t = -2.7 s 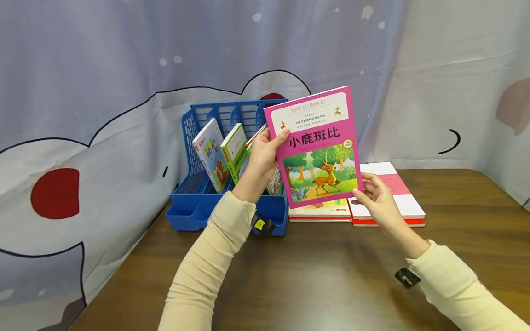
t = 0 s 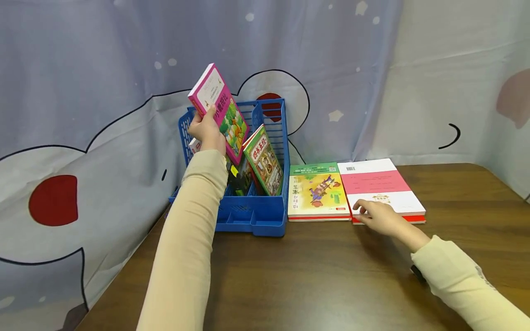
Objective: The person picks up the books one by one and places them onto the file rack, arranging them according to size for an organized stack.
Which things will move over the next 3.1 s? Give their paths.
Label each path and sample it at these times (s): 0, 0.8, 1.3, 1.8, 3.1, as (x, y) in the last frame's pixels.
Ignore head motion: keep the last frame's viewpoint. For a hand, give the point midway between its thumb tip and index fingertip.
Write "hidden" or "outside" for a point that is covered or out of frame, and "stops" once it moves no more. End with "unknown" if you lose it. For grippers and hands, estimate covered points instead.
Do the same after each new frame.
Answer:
pink Bambi book: hidden (232, 126) (236, 122) (237, 132) (238, 154)

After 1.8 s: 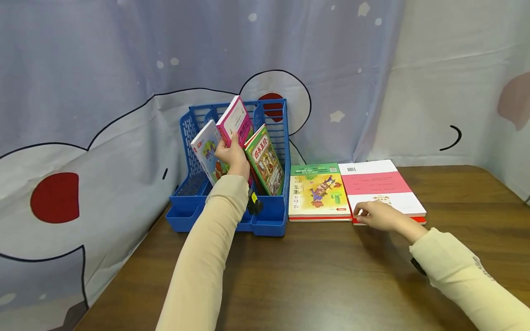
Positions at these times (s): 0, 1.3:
pink Bambi book: (238, 131) (239, 153)
left hand: (232, 131) (237, 154)

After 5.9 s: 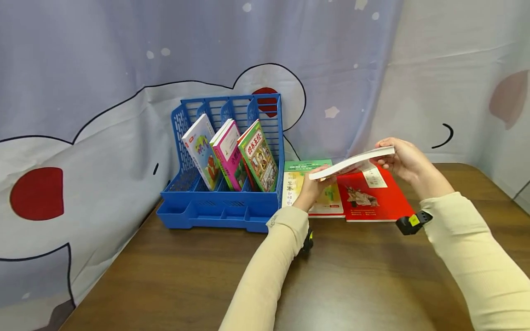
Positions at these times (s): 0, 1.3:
white and pink JINGDIAN book: (352, 164) (334, 141)
right hand: (373, 147) (365, 140)

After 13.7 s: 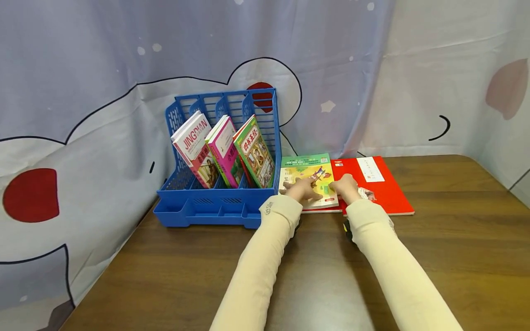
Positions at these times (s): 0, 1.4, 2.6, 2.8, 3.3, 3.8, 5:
yellow and green fable book: (308, 180) (325, 149) (330, 160) (330, 159) (325, 149) (309, 139) (310, 148)
left hand: (316, 186) (317, 133) (315, 160) (315, 163) (311, 161) (291, 154) (285, 140)
right hand: (330, 183) (332, 137) (334, 127) (328, 128) (333, 114) (354, 116) (330, 150)

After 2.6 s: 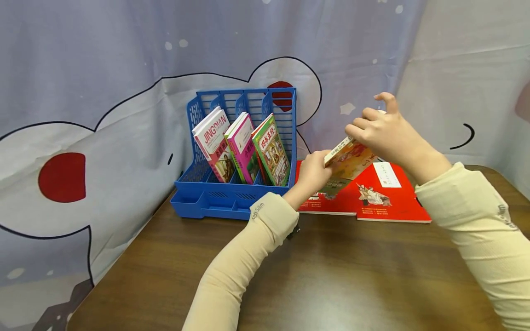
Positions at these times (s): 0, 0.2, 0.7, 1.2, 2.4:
yellow and green fable book: (349, 162) (350, 161) (346, 150) (329, 140) (330, 149)
left hand: (332, 161) (332, 164) (329, 162) (309, 154) (304, 139)
right hand: (356, 129) (350, 129) (356, 115) (377, 118) (350, 152)

